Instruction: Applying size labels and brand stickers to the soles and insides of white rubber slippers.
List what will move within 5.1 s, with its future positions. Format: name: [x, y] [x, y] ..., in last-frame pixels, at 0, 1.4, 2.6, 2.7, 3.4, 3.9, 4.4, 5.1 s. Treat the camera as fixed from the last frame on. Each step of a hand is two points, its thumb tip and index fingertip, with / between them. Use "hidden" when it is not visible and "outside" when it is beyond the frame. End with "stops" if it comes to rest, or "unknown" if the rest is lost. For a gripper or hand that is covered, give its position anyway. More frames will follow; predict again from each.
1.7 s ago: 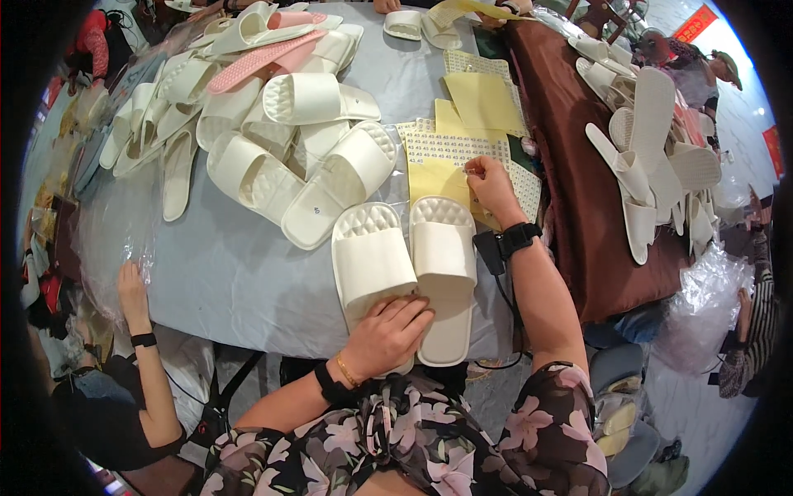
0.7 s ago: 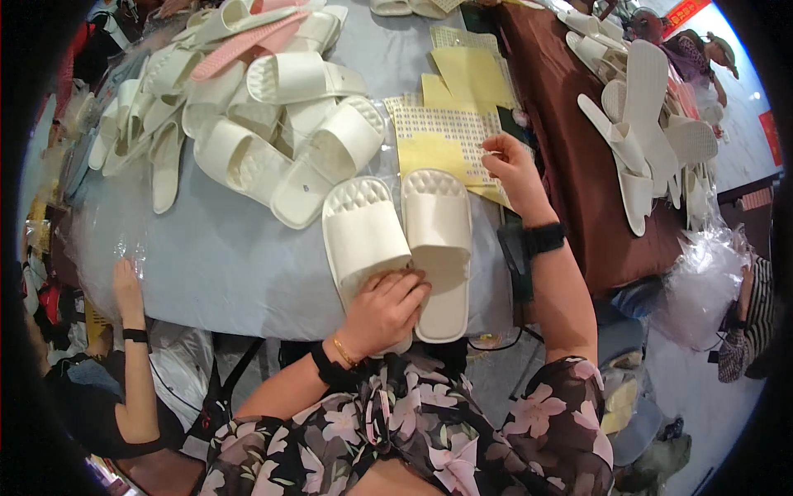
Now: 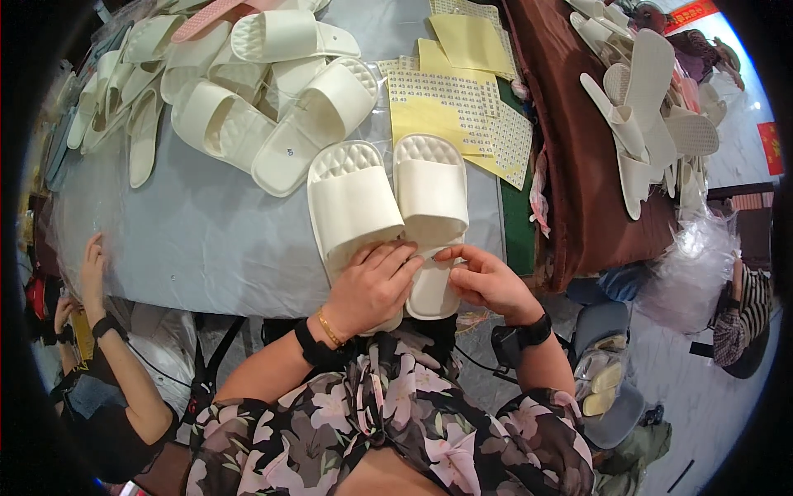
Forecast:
white rubber slipper: [356, 226] [357, 230] [171, 143] [159, 141] [132, 167] [122, 178] stops
white rubber slipper: [431, 223] [428, 225] [278, 124] [257, 120] [158, 98] [156, 109] stops
white rubber slipper: [605, 105] [605, 105] [605, 105] [605, 105] [605, 105] [605, 105] [605, 105] [614, 157]
white rubber slipper: [633, 165] [633, 165] [633, 165] [633, 165] [633, 165] [633, 165] [626, 166] [641, 188]
left hand: [406, 282]/[419, 259] [401, 293]/[409, 251] [279, 203]/[235, 146] [261, 187]/[216, 132] [160, 104]/[153, 98] [261, 164]/[257, 126] [271, 214]/[272, 179] [320, 238]/[322, 205]
right hand: [451, 274]/[438, 260] [467, 252]/[466, 229] [466, 242]/[461, 235] [466, 242]/[461, 235] [459, 244]/[452, 238] [602, 218]/[606, 204] [639, 184]/[639, 184] [680, 239]/[678, 234]

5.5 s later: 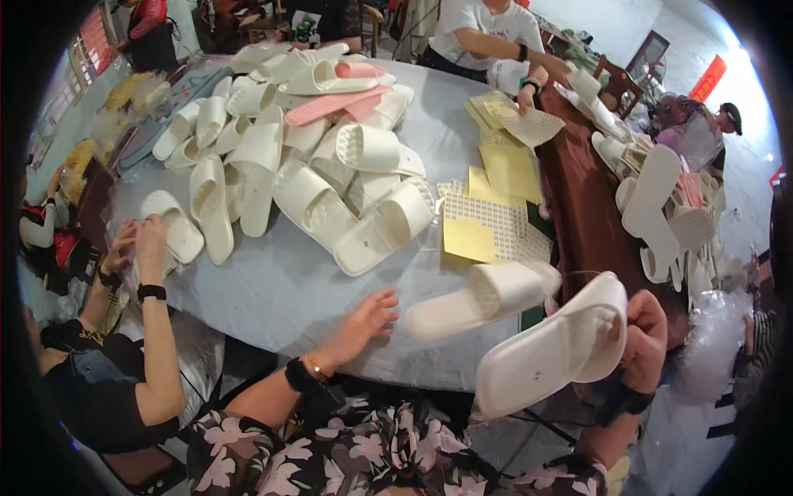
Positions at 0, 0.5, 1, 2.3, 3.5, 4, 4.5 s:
white rubber slipper: [483, 299] [428, 331] [403, 333] [397, 318] [409, 316] [399, 321] [389, 312]
white rubber slipper: [555, 346] [479, 349] [467, 339] [447, 327] [459, 311] [450, 319] [446, 325]
left hand: [389, 317]/[393, 293] [405, 347]/[392, 295] [376, 331]/[376, 300] [413, 371]/[421, 356] [456, 362]/[459, 338] [449, 370]/[452, 348] [438, 370]/[447, 343]
right hand: [620, 330]/[630, 319] [511, 328]/[512, 325] [484, 332]/[488, 299] [457, 328]/[472, 291] [512, 297]/[512, 279] [466, 317]/[465, 305] [513, 310]/[515, 303]

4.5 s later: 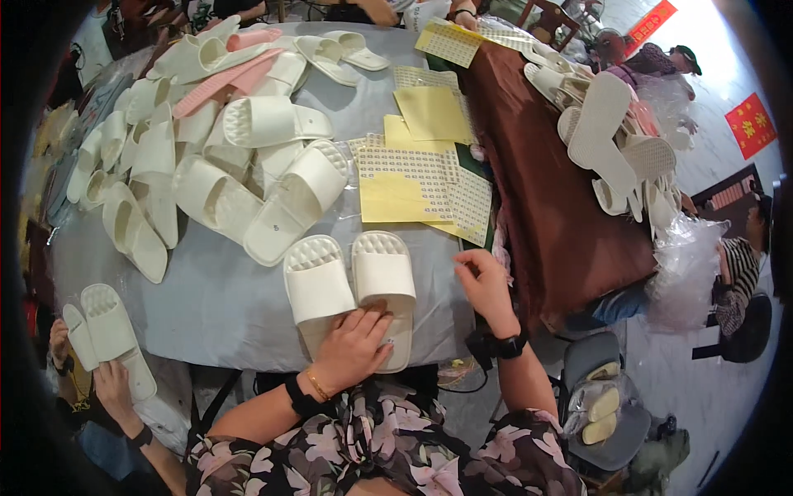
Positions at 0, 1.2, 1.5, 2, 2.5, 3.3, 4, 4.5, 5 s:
right hand: [458, 267]/[458, 258] [430, 216]/[431, 209] [430, 215]/[433, 210] [432, 214]/[433, 208] [433, 216]/[433, 209] [477, 223]/[477, 216] [470, 233]/[472, 228] [474, 235]/[475, 229] [478, 237]/[483, 231]

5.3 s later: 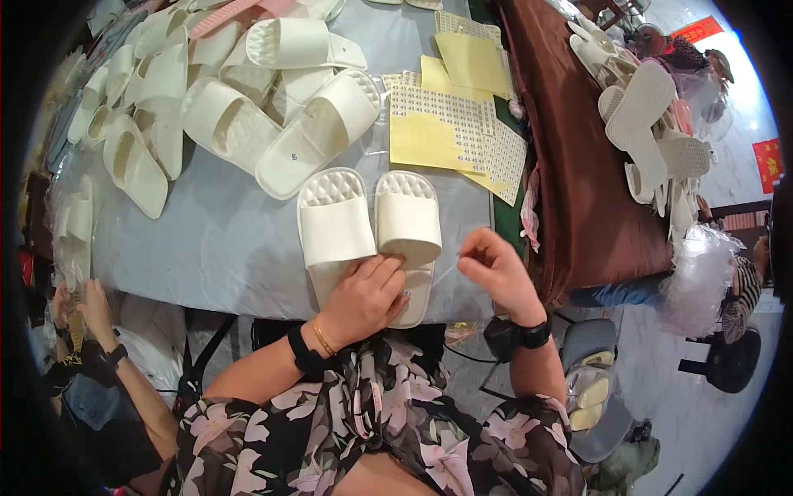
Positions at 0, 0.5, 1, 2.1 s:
white rubber slipper: [408, 246] [410, 246] [411, 245] [215, 54]
left hand: [401, 299]/[404, 276] [395, 292]/[400, 276] [394, 293]/[402, 276] [357, 300]/[370, 283]
right hand: [459, 264]/[463, 255] [418, 306]/[419, 294] [416, 306]/[414, 291] [440, 270]/[441, 261]

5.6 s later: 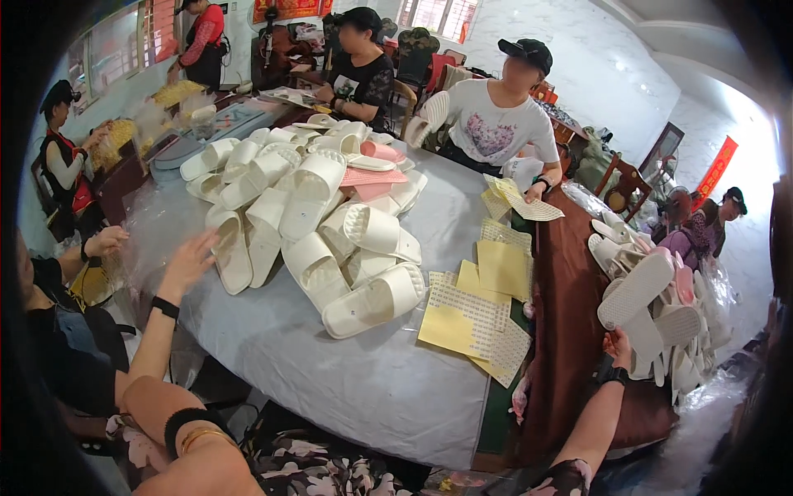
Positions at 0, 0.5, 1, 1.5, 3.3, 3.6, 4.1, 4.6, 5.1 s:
white rubber slipper: [636, 288] [635, 288] [647, 333] [621, 379] [446, 377] [452, 390] [430, 409] [428, 400] [424, 391]
white rubber slipper: [643, 337] [642, 335] [623, 314] [616, 352] [388, 370] [389, 371] [376, 388] [377, 386] [370, 380]
right hand: [617, 326]/[613, 327] [614, 323]/[613, 317] [635, 372]/[636, 372] [614, 425]/[616, 413] [408, 418]/[461, 386] [437, 438]/[474, 403] [437, 439]/[443, 419] [438, 410]/[457, 400] [451, 395]/[457, 382]

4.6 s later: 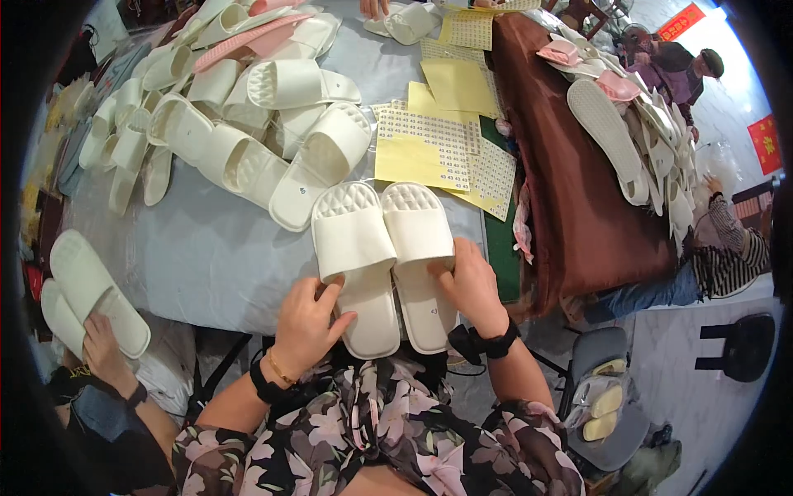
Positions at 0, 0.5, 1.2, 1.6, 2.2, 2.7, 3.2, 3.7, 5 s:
white rubber slipper: [421, 265] [413, 255] [414, 252] [414, 252] [414, 252] [417, 257] [426, 288] stops
white rubber slipper: [356, 267] [343, 263] [339, 263] [338, 263] [340, 263] [342, 263] [356, 305] stops
stack of clear plastic bags: [722, 198] [722, 198] [722, 198] [722, 198] [722, 198] [722, 198] [604, 124] [497, 67] hidden
left hand: [349, 318]/[339, 286] [384, 311]/[396, 287] [407, 313]/[406, 282] [409, 313]/[404, 282] [398, 310]/[417, 300] [402, 313]/[407, 300] [442, 395]/[474, 387] [611, 216]/[599, 96] unknown
right hand: [435, 269]/[452, 251] [444, 247]/[445, 229] [481, 207]/[479, 200] [464, 193]/[465, 187] [482, 232]/[484, 227] [447, 298]/[451, 287] [593, 248]/[565, 203] [566, 195]/[543, 175] [323, 16]/[226, 44]

